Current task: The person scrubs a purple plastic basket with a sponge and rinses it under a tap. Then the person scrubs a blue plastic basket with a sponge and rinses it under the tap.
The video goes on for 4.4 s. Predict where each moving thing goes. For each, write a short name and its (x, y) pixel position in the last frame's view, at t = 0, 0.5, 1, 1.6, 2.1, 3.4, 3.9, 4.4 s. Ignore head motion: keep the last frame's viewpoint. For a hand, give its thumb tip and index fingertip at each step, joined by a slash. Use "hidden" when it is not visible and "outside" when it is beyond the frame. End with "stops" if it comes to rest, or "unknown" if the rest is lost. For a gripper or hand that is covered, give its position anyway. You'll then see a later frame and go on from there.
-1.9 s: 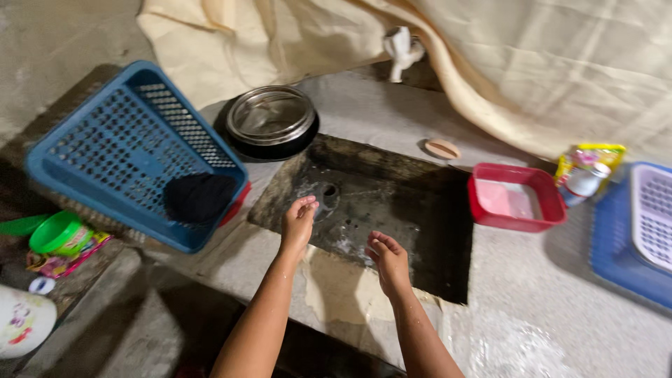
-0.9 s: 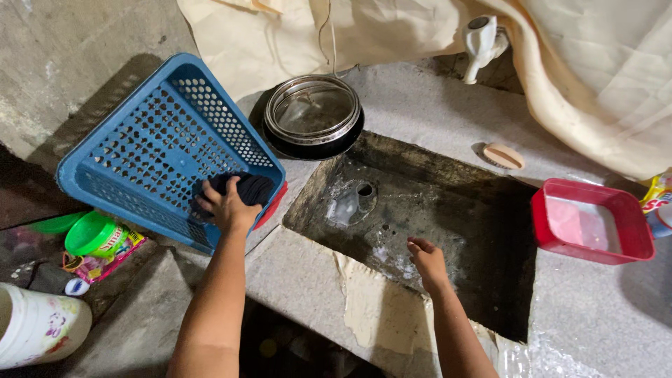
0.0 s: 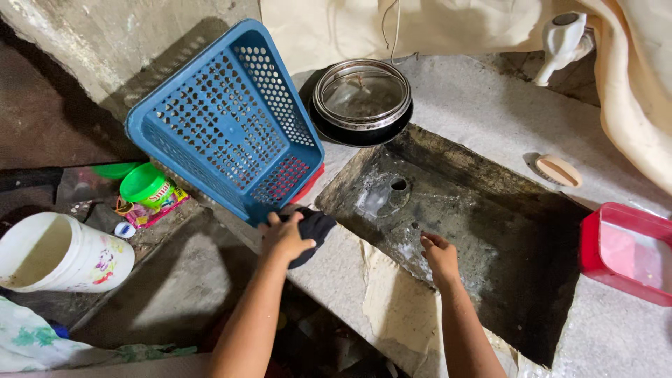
blue plastic basket: (226, 126) (226, 126) (232, 137) (265, 110) (457, 193) (483, 216) (485, 216) (496, 218)
black cloth: (307, 231) (292, 237) stops
pink sponge: (617, 251) (617, 251) (617, 251) (617, 251) (617, 251) (589, 266) (501, 238) (428, 269)
left hand: (315, 243)/(300, 212) (279, 145)/(270, 121) (199, 82)/(186, 56) (221, 45)/(219, 5) (451, 138)/(453, 124) (457, 194)/(471, 174) (478, 198)/(495, 168) (453, 199)/(491, 174)
right hand: (424, 238)/(422, 234) (423, 237)/(421, 232) (424, 238)/(421, 234) (420, 231)/(418, 227) (477, 257)/(473, 253) (602, 256)/(633, 260) (523, 238)/(556, 229) (440, 260)/(444, 242)

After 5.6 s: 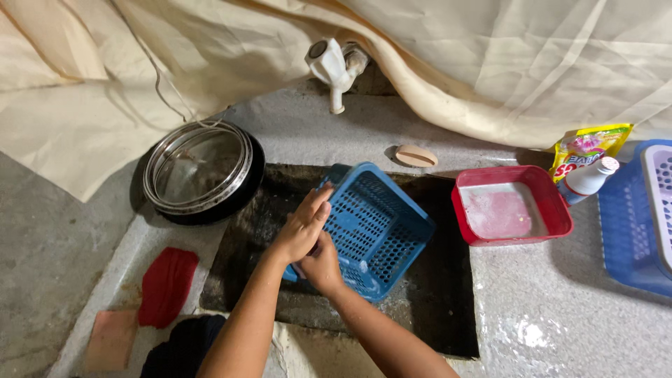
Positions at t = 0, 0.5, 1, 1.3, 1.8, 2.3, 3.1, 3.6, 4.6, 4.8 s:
pink sponge: (301, 268) (336, 251) (362, 238) (340, 208) (375, 217) (374, 235) (389, 252) (372, 276) (313, 254) (311, 248)
left hand: (327, 205)/(330, 185) (340, 207)/(336, 179) (325, 231)/(337, 187) (324, 228)/(329, 190) (321, 237)/(336, 191) (327, 237)/(343, 194) (338, 230)/(365, 192) (336, 232)/(360, 192) (282, 193)/(323, 186) (298, 194)/(331, 181)
right hand: (293, 250)/(300, 236) (305, 232)/(323, 211) (350, 249)/(366, 233) (309, 242)/(322, 213) (363, 227)/(375, 218) (374, 252)/(374, 238) (396, 267)/(401, 259) (373, 286)/(375, 274) (315, 268)/(311, 255) (304, 250)/(303, 239)

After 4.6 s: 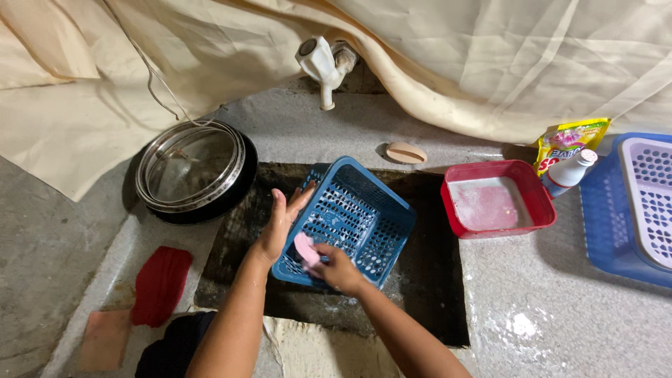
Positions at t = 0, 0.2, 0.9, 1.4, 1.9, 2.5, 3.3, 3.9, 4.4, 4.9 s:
blue plastic basket: (344, 223) (349, 223) (360, 221) (369, 227) (367, 224) (348, 234) (335, 239) (331, 241) (342, 227) (331, 229)
pink sponge: (307, 251) (303, 244) (316, 246) (385, 165) (361, 170) (381, 171) (410, 199) (391, 269) (412, 262) (410, 249)
left hand: (275, 190)/(315, 184) (290, 190)/(323, 179) (297, 189)/(331, 182) (328, 200)/(353, 182) (338, 205)/(345, 184) (315, 241)/(320, 197) (296, 250)/(300, 215) (275, 250)/(267, 223) (287, 239)/(274, 210) (260, 215)/(282, 231)
right hand: (309, 266)/(304, 253) (298, 247)/(296, 237) (312, 254)/(308, 241) (374, 172)/(380, 172) (349, 184)/(366, 179) (377, 183)/(385, 179) (408, 195)/(412, 201) (387, 260)/(398, 258) (408, 249)/(426, 240) (406, 236)/(409, 246)

